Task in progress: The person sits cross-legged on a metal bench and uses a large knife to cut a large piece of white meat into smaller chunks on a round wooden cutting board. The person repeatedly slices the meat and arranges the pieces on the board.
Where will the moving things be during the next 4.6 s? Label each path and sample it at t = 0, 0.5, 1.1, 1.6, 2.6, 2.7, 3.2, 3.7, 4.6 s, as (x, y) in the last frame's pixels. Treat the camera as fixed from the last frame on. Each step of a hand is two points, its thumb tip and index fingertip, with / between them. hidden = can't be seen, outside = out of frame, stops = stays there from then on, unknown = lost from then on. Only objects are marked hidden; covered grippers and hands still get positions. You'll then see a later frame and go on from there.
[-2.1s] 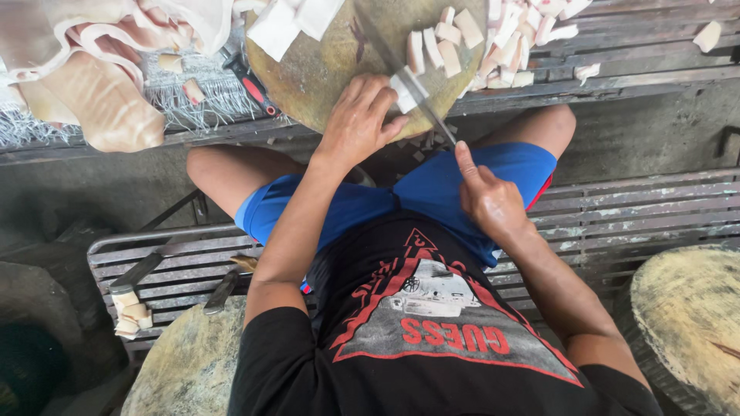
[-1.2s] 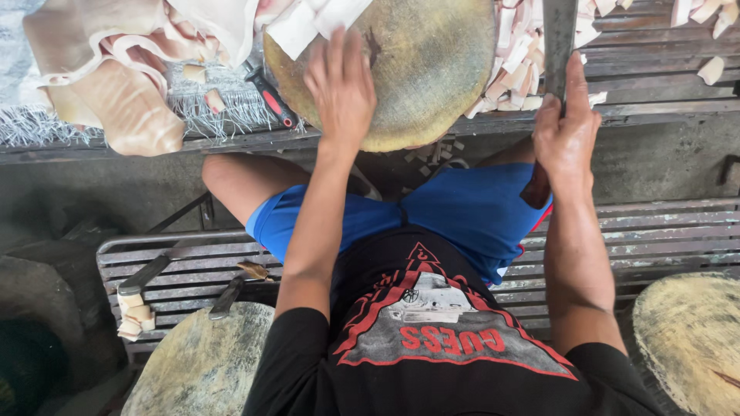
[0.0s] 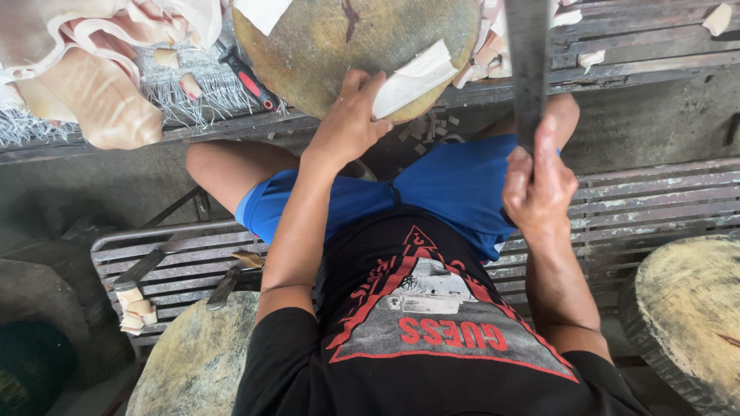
large knife with wooden handle: (530, 69) (523, 72) (448, 92) (416, 74) (417, 76) (447, 70) (490, 29) (531, 50) (530, 67)
long white meat strip: (262, 12) (262, 12) (262, 12) (262, 12) (262, 12) (262, 12) (308, 5) (413, 74) (411, 90)
left hand: (389, 125)/(381, 76) (381, 120)/(378, 79) (389, 114)/(385, 81) (394, 110)/(387, 81) (372, 96)/(352, 62) (339, 68)/(318, 32) (320, 25)/outside (379, 96)/(386, 74) (365, 135)/(363, 93)
right hand: (525, 153)/(549, 120) (517, 158)/(535, 127) (486, 167)/(490, 130) (476, 167)/(475, 130) (476, 172)/(474, 135) (486, 167)/(490, 130) (521, 112)/(525, 76) (536, 120)/(553, 77) (531, 160)/(552, 124)

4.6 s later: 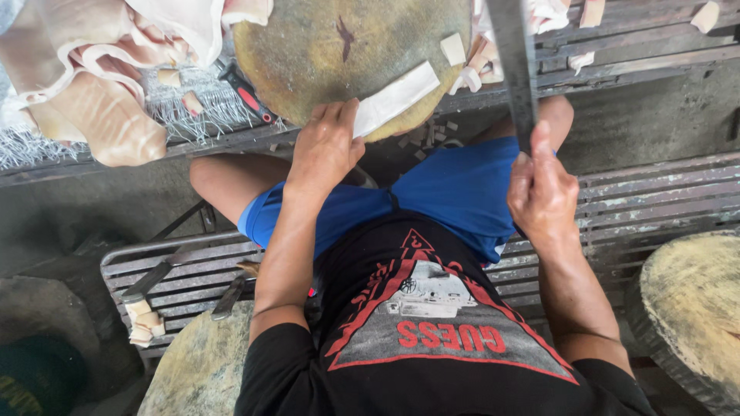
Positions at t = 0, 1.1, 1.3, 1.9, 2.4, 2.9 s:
large knife with wooden handle: (517, 69) (417, 73) (476, 74) (464, 81) (394, 88) (389, 91)
long white meat strip: (394, 99) (386, 98) (385, 100) (387, 98) (380, 99) (376, 102)
left hand: (358, 142)/(353, 101) (362, 142)/(365, 119) (365, 140)/(367, 117) (374, 135)/(374, 112) (377, 129)/(377, 108) (379, 128)/(376, 110)
right hand: (523, 161)/(541, 125) (480, 172)/(476, 133) (505, 169)/(513, 135) (491, 171)/(500, 144) (469, 176)/(464, 142) (460, 184)/(447, 147)

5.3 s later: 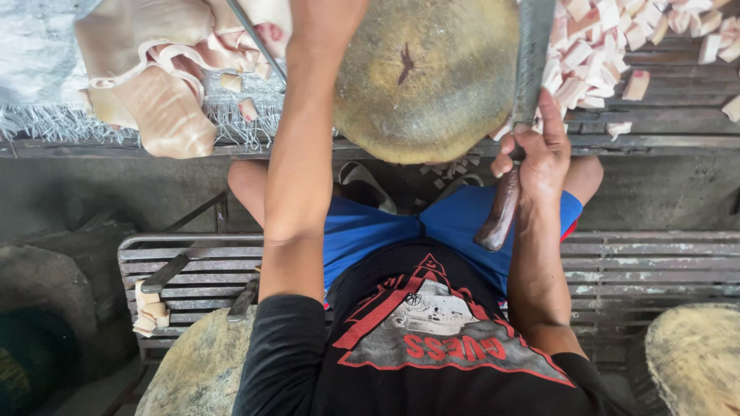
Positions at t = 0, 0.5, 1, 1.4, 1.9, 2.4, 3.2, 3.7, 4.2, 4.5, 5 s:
large knife with wooden handle: (531, 69) (625, 104) (565, 110) (564, 115) (473, 124) (467, 127) (459, 132) (456, 131) (516, 140) (440, 120) (473, 109)
large white meat slab: hidden (483, 21) (463, 80) (449, 80) (404, 103) (407, 114) (385, 131) (380, 134) (378, 137) (376, 145) (372, 127)
ragged meat trimming: hidden hidden hidden hidden hidden hidden hidden (462, 159) (462, 159) (462, 159) (435, 100)
right hand: (521, 132)/(545, 88) (597, 156)/(633, 119) (549, 168)/(579, 131) (551, 178)/(581, 140) (507, 215)/(511, 183) (551, 238)/(584, 219) (501, 215)/(501, 183) (497, 224)/(496, 191) (515, 206)/(540, 186) (482, 202)/(485, 167) (483, 155)/(495, 119)

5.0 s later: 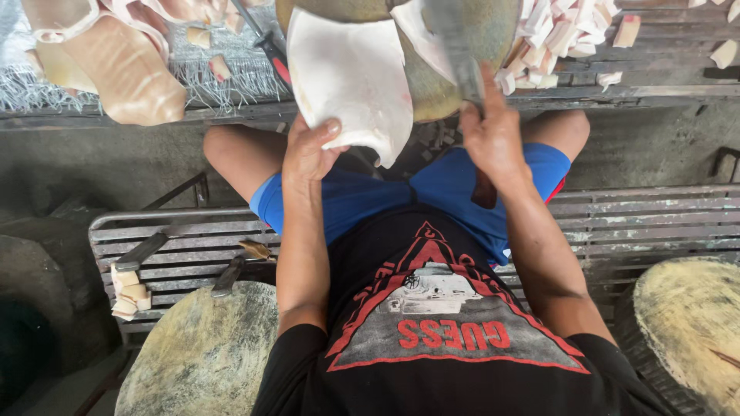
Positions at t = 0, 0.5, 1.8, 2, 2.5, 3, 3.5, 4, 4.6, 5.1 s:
large knife with wooden handle: (460, 55) (529, 68) (543, 57) (539, 62) (499, 80) (509, 88) (467, 100) (471, 86) (442, 97) (434, 103)
large white meat slab: (353, 79) (410, 33) (406, 30) (405, 30) (411, 57) (403, 68) (390, 82) (383, 65) (346, 78) (341, 85)
ragged meat trimming: (421, 35) (482, 82) hidden hidden hidden hidden hidden hidden hidden hidden
left hand: (337, 124)/(333, 93) (398, 99)/(352, 45) unknown
right hand: (472, 107)/(484, 65) (516, 121)/(525, 90) (522, 124)/(532, 93) (519, 129)/(531, 97) (515, 160)/(530, 123) (531, 172)/(549, 139) (521, 192)/(518, 152) (493, 153)/(503, 117) (486, 178)/(485, 143) (494, 190)/(486, 155)

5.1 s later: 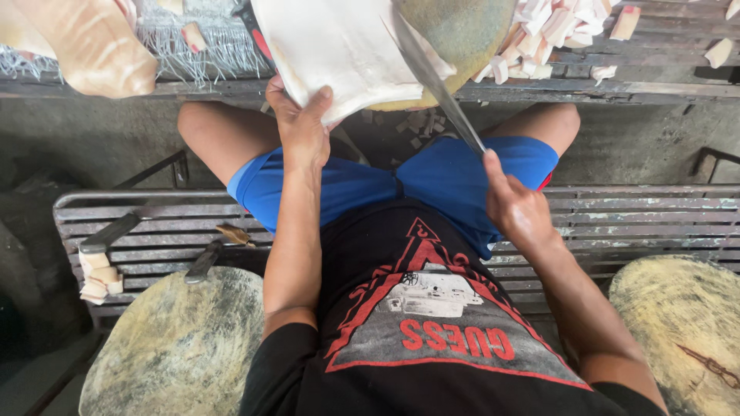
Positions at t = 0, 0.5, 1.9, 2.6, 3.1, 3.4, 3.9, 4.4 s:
large knife with wooden handle: (436, 83) (464, 77) (427, 49) (534, 59) (562, 48) (547, 43) (548, 45) (550, 60)
large white meat slab: (338, 55) (360, 67) (360, 73) outside outside outside outside (402, 5)
thin meat trimming: hidden (442, 66) (442, 66) (461, 73) (478, 45) hidden hidden hidden
left hand: (327, 85)/(288, 64) (353, 116)/(325, 79) (348, 119)/(318, 71) (435, 32)/(450, 19) (455, 7)/(453, 0) unknown
right hand: (492, 180)/(487, 143) (490, 172)/(500, 138) (457, 142)/(461, 97) (518, 126)/(553, 83) (532, 132)/(573, 90) (522, 129)/(559, 88) (525, 128)/(561, 86) (526, 136)/(561, 95)

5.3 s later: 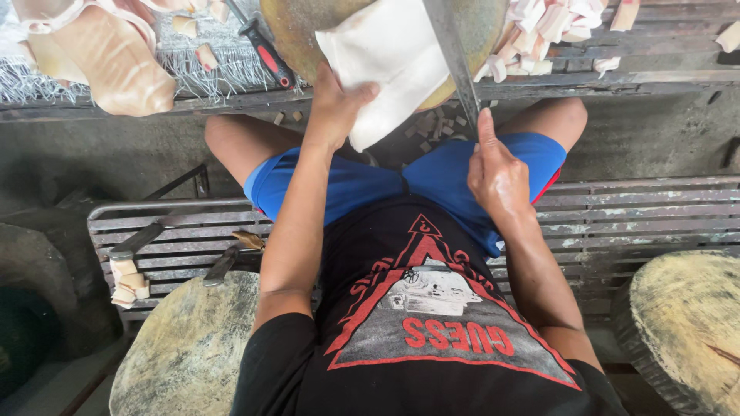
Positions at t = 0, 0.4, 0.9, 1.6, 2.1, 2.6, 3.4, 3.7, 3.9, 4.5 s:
large knife with wooden handle: (456, 64) (492, 67) (449, 53) (416, 60) (418, 61) (426, 55) (428, 67) (416, 63) (605, 67) (425, 66)
large white meat slab: (387, 64) (383, 65) (355, 68) (370, 69) (373, 73) (360, 67) (377, 66) (381, 67) (385, 60) (391, 75)
cut white meat strip: hidden hidden (454, 34) (454, 34) (454, 34) (458, 34) (471, 21) stops
cut white meat strip: hidden hidden hidden hidden (430, 44) (441, 46) (450, 44) stops
left hand: (373, 87)/(354, 61) (376, 87)/(350, 71) (348, 71)/(339, 48) (383, 78)/(354, 62) (386, 82)/(358, 59) (357, 65)/(346, 36) (380, 71)/(354, 61) (389, 69)/(362, 70) (389, 64)/(362, 63) (403, 37)/(399, 25)
right hand: (479, 150)/(488, 108) (512, 149)/(532, 108) (487, 141)/(490, 99) (453, 151)/(453, 107) (458, 146)/(463, 102) (464, 135)/(462, 89) (459, 154)/(463, 110) (454, 147)/(458, 102) (533, 157)/(587, 133) (445, 126)/(449, 84)

